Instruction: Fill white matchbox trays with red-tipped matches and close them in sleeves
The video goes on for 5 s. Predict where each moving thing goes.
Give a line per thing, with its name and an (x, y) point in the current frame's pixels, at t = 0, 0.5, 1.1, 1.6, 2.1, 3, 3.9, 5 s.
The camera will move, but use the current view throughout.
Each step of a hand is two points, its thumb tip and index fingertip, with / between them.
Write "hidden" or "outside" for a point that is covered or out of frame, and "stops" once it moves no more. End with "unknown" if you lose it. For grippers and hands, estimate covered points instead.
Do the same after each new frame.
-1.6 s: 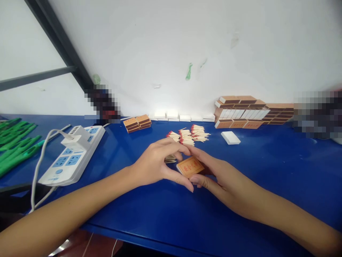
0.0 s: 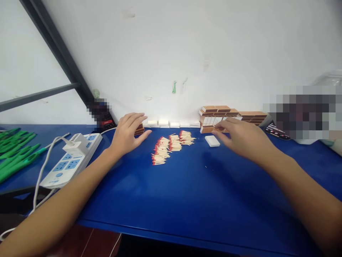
white matchbox tray: (212, 141) (211, 141) (173, 169) (176, 174) (176, 171) (175, 167) stops
small bunch of red-tipped matches: hidden hidden hidden hidden (176, 149) (180, 150) (185, 148) (175, 168)
left hand: (149, 131)/(147, 119) (161, 145)/(162, 140) (175, 180)/(170, 167) (177, 184)/(170, 169) (175, 180)/(169, 167) (174, 175)/(169, 165) stops
right hand: (215, 132)/(215, 132) (208, 143)/(214, 144) (178, 167)/(181, 168) (174, 150)/(177, 150) (176, 150)/(177, 150) (180, 151)/(184, 152) (184, 150)/(187, 151) (179, 164)/(178, 168)

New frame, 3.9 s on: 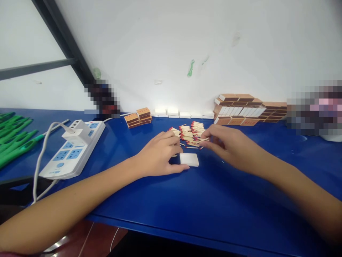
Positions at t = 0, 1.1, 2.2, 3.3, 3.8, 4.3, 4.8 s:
white matchbox tray: (189, 160) (190, 161) (190, 167) (190, 165) stops
small bunch of red-tipped matches: (203, 141) (190, 163) (190, 170) (190, 168) (189, 165) hidden hidden
red-tipped match: hidden hidden (189, 155) (193, 155) (193, 149) hidden hidden
right hand: (202, 143)/(204, 144) (195, 158)/(194, 163) (193, 152)/(196, 156) (196, 153)/(199, 155) (198, 150)/(201, 153) (202, 148)/(203, 150) (199, 146)/(202, 148)

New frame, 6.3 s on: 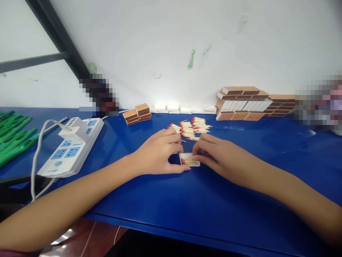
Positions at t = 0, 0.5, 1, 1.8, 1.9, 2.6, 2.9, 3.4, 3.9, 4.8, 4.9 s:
small bunch of red-tipped matches: hidden (194, 141) (191, 142) (188, 156) hidden hidden hidden hidden hidden hidden hidden
small bunch of red-tipped matches: hidden hidden hidden hidden hidden (188, 135) (188, 135) (187, 136) (190, 139) (186, 158) (187, 158)
right hand: (194, 155)/(196, 159) (198, 140)/(203, 142) (195, 141)/(199, 143) (193, 155)/(195, 156) (197, 154)/(199, 155) (194, 156)/(197, 161) (190, 139)/(191, 137) (188, 138)/(193, 141) (190, 139)/(196, 142) (190, 158)/(194, 161) (191, 157)/(195, 159)

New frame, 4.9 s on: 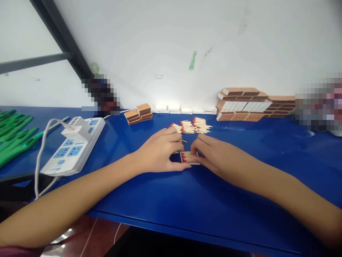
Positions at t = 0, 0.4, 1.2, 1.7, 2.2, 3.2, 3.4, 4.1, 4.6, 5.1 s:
white matchbox tray: (190, 158) (190, 158) (170, 129) (172, 130) (172, 130) (173, 132) (174, 132) (184, 147) (188, 153) (188, 153)
small bunch of red-tipped matches: hidden hidden (170, 153) (170, 154) (170, 154) (172, 157) (172, 158) (201, 135) (187, 150) (187, 152)
left hand: (191, 166)/(181, 155) (191, 168)/(182, 155) (168, 132)/(162, 127) (170, 135)/(164, 130) (171, 135)/(164, 130) (173, 137)/(166, 131) (173, 137)/(167, 131) (183, 154)/(176, 145) (188, 160)/(181, 150) (188, 161)/(180, 150)
right hand: (192, 156)/(196, 159) (194, 157)/(200, 161) (170, 156)/(170, 153) (170, 154)/(173, 154) (171, 154)/(174, 154) (175, 156)/(179, 158) (175, 157)/(179, 157) (201, 136)/(206, 139) (187, 149)/(192, 151) (194, 147)/(197, 152)

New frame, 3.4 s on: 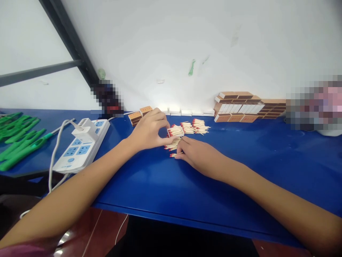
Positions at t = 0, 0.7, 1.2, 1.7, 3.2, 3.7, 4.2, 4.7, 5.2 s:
white matchbox tray: (176, 132) (185, 145) (189, 150) (189, 150) (192, 158) stops
small bunch of red-tipped matches: (174, 156) (200, 134) (188, 148) (188, 149) hidden hidden hidden hidden hidden
small bunch of red-tipped matches: hidden hidden hidden hidden (198, 132) (199, 135) (202, 134) (191, 154) hidden
left hand: (175, 137)/(169, 131) (185, 151)/(178, 143) (189, 157)/(182, 147) (189, 157)/(182, 148) (191, 167)/(184, 154) stops
right hand: (177, 155)/(181, 155) (201, 135)/(205, 138) (188, 147)/(193, 149) (195, 145)/(197, 149) (203, 133)/(207, 136) (202, 135)/(206, 137) (199, 139)/(202, 140) (189, 157)/(194, 158) (190, 152)/(199, 156)

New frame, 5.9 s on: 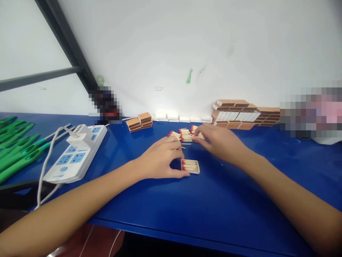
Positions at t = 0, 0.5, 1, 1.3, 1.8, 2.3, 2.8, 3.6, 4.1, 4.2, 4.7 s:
white matchbox tray: (190, 166) (190, 165) (190, 164) (191, 164) (191, 157) (182, 139) (183, 137) (188, 140) stops
orange matchbox sleeve: (274, 109) (291, 106) (283, 108) (284, 109) (292, 84) (199, 130) (200, 129) (206, 126) (216, 122) (217, 119) (221, 116)
left hand: (189, 176)/(182, 162) (190, 176)/(184, 161) (191, 174)/(185, 160) (189, 174)/(184, 160) (191, 165)/(185, 153) (182, 146)/(175, 137) (182, 144)/(175, 135) (186, 148)/(180, 136) (184, 144)/(181, 131) stops
right hand: (196, 136)/(197, 137) (278, 106)/(282, 107) (273, 106)/(284, 108) (275, 110)/(277, 116) (288, 92)/(295, 89) (199, 128)/(203, 135) (200, 126)/(202, 130) (208, 121)/(199, 124) (201, 126)/(197, 126) (200, 127)/(198, 127) (199, 133)/(199, 128)

